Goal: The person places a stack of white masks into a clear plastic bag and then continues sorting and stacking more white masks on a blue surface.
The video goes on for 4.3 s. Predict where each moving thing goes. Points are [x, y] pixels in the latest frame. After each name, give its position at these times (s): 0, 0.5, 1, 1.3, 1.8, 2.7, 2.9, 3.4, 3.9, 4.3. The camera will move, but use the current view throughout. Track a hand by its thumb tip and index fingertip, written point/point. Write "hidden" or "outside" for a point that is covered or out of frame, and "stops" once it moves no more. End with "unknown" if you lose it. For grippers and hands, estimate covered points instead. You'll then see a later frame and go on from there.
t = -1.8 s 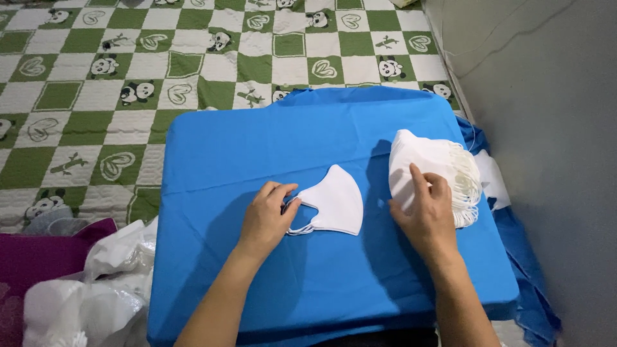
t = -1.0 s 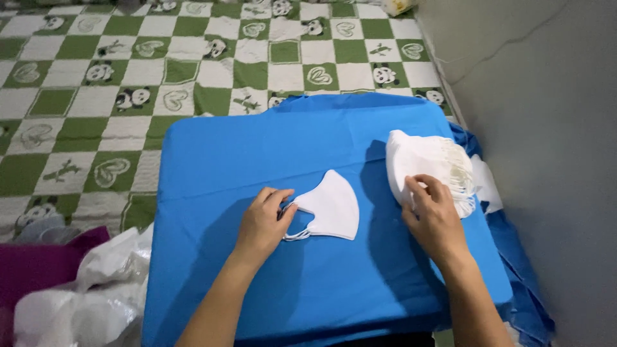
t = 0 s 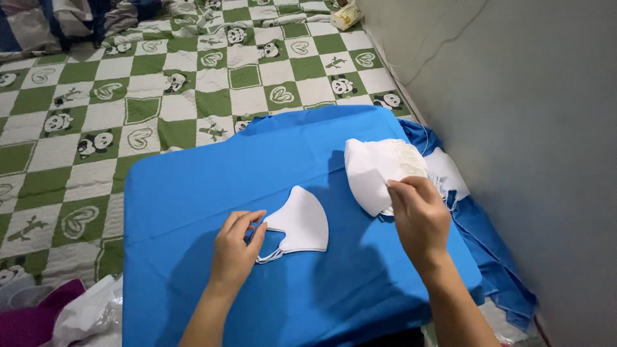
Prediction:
white face mask: [369, 178] [301, 214] [299, 218] [301, 218] [301, 220] [301, 220] hidden hidden hidden hidden
white face mask: hidden [370, 174] [370, 174] [370, 174] [370, 174] [335, 203] [294, 219] [286, 226] [281, 228] [281, 228]
left hand: [264, 225]/[264, 212] [276, 233]/[270, 205] [262, 227]/[262, 212] [262, 232]/[263, 218] [262, 228]/[257, 215] [269, 229]/[257, 198] [271, 235]/[259, 200] [259, 231]/[261, 213] stops
right hand: [391, 188]/[390, 186] [329, 221]/[324, 196] [323, 226]/[314, 210] [321, 226]/[314, 216] [350, 204]/[361, 174] [364, 212]/[359, 174] [335, 220]/[331, 185] [325, 221]/[315, 204] [342, 209]/[344, 183] [352, 204]/[361, 167]

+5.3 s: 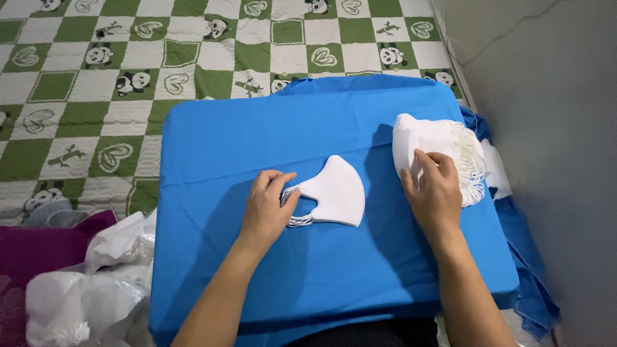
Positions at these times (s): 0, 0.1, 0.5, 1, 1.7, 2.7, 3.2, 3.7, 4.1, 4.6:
white face mask: [415, 149] [410, 153] [364, 186] [336, 189] [338, 192] [338, 192] hidden hidden hidden hidden
white face mask: hidden hidden [419, 152] [419, 152] [419, 152] [423, 162] [337, 187] stops
left hand: [297, 191]/[294, 175] [297, 191]/[294, 174] [317, 212]/[302, 158] [295, 191]/[297, 172] [297, 191]/[293, 175] [300, 188]/[298, 167] [298, 198]/[294, 167] [291, 196]/[292, 176] [292, 200]/[292, 179] [295, 193]/[292, 176]
right hand: [406, 170]/[416, 155] [418, 166]/[421, 159] [393, 199]/[392, 189] [362, 194]/[358, 174] [394, 176]/[415, 143] [433, 171]/[429, 164] [365, 189]/[369, 161] [358, 194]/[352, 178] [377, 186]/[379, 166] [397, 177]/[415, 144]

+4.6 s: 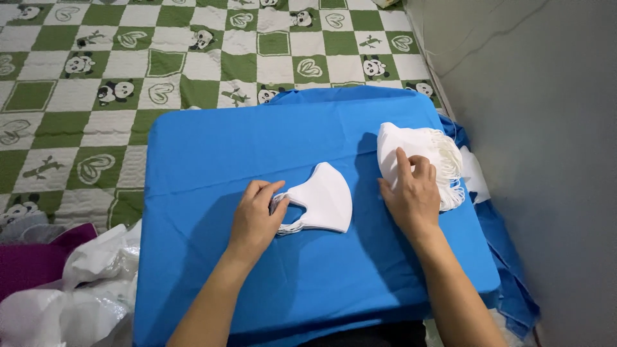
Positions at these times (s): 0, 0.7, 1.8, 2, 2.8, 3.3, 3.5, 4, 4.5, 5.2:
white face mask: [402, 156] [344, 189] [323, 197] [323, 197] [323, 197] hidden hidden hidden hidden hidden
white face mask: hidden [403, 155] [403, 155] [403, 155] [358, 189] [325, 194] [325, 196] [326, 197] [326, 197] hidden
white face mask: hidden hidden hidden hidden [403, 158] [403, 158] [403, 158] [403, 158] [403, 158] [353, 184]
left hand: [286, 199]/[283, 183] [307, 213]/[293, 169] [285, 196]/[280, 179] [285, 195]/[280, 179] [307, 209]/[288, 164] [293, 201]/[285, 170] [286, 202]/[286, 176] [284, 206]/[282, 183] [288, 200]/[282, 181] [302, 206]/[281, 160]
right hand: [384, 182]/[400, 151] [377, 204]/[375, 177] [380, 181]/[398, 150] [380, 180]/[398, 148] [380, 200]/[379, 177] [354, 197]/[348, 180] [352, 198]/[345, 183] [361, 194]/[359, 176] [382, 178]/[394, 150] [384, 198]/[389, 162]

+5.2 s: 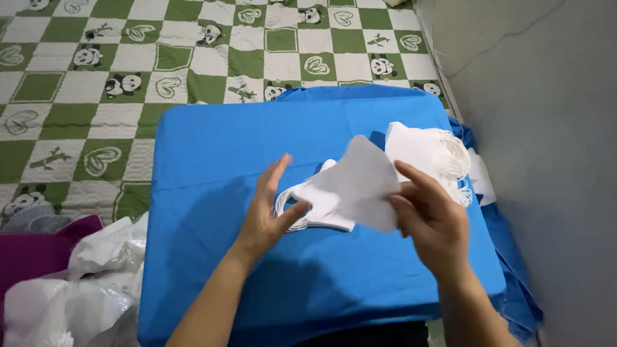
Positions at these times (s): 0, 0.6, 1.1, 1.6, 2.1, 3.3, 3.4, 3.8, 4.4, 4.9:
white face mask: [362, 183] [333, 195] [332, 196] [333, 195] [333, 195] hidden hidden hidden hidden hidden
white face mask: [415, 152] [415, 152] [415, 152] [415, 152] [405, 158] [331, 194] stops
left hand: [310, 205]/[289, 158] [291, 198]/[294, 179] [291, 204]/[292, 184] [295, 198]/[291, 179] [294, 196]/[292, 177] [287, 195]/[290, 177] [289, 199]/[290, 179] [284, 202]/[290, 188] [293, 198]/[290, 180] [295, 194]/[292, 178]
right hand: [393, 199]/[400, 163] [356, 198]/[354, 178] [359, 198]/[356, 180] [389, 181]/[411, 149] [409, 167]/[413, 161] [355, 199]/[352, 177] [355, 197]/[351, 178] [355, 199]/[351, 181] [386, 179]/[404, 148] [394, 173]/[405, 154]

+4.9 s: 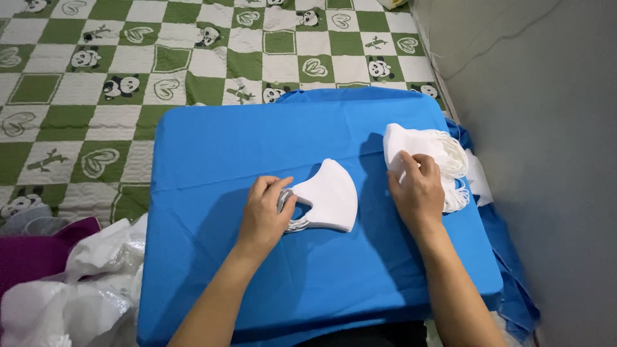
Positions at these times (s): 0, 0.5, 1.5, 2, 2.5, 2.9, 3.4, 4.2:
white face mask: [407, 155] [417, 155] [329, 193] [330, 194] [331, 194] [331, 194] hidden hidden
white face mask: hidden hidden [408, 160] [408, 160] [408, 160] [400, 158] [347, 188] [330, 194]
left hand: [294, 195]/[290, 179] [296, 193]/[290, 169] [287, 198]/[290, 180] [286, 204]/[286, 184] [291, 197]/[285, 180] [290, 194]/[285, 176] [306, 211]/[288, 163] [291, 204]/[289, 180]
right hand: [391, 174]/[402, 155] [428, 166]/[423, 159] [354, 197]/[349, 180] [358, 195]/[353, 179] [385, 177]/[405, 150] [407, 166]/[409, 163] [380, 202]/[374, 185] [355, 198]/[351, 180]

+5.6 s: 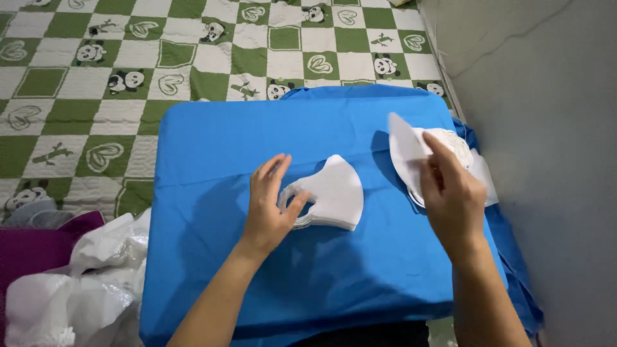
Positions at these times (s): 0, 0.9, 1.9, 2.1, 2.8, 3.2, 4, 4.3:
white face mask: [409, 152] [336, 193] [337, 193] [337, 193] hidden hidden hidden hidden
white face mask: hidden [414, 157] [414, 157] [411, 154] [357, 183] [337, 189] stops
left hand: [306, 193]/[290, 159] [295, 197]/[294, 171] [298, 198]/[292, 175] [297, 196]/[292, 175] [306, 207]/[297, 159] [296, 195]/[293, 171] [299, 199]/[292, 175] [297, 194]/[291, 172]
right hand: [429, 163]/[428, 136] [361, 195]/[357, 178] [393, 172]/[412, 142] [396, 172]/[413, 145] [388, 196]/[392, 161] [362, 193]/[366, 166] [380, 181]/[385, 159] [385, 175]/[405, 143]

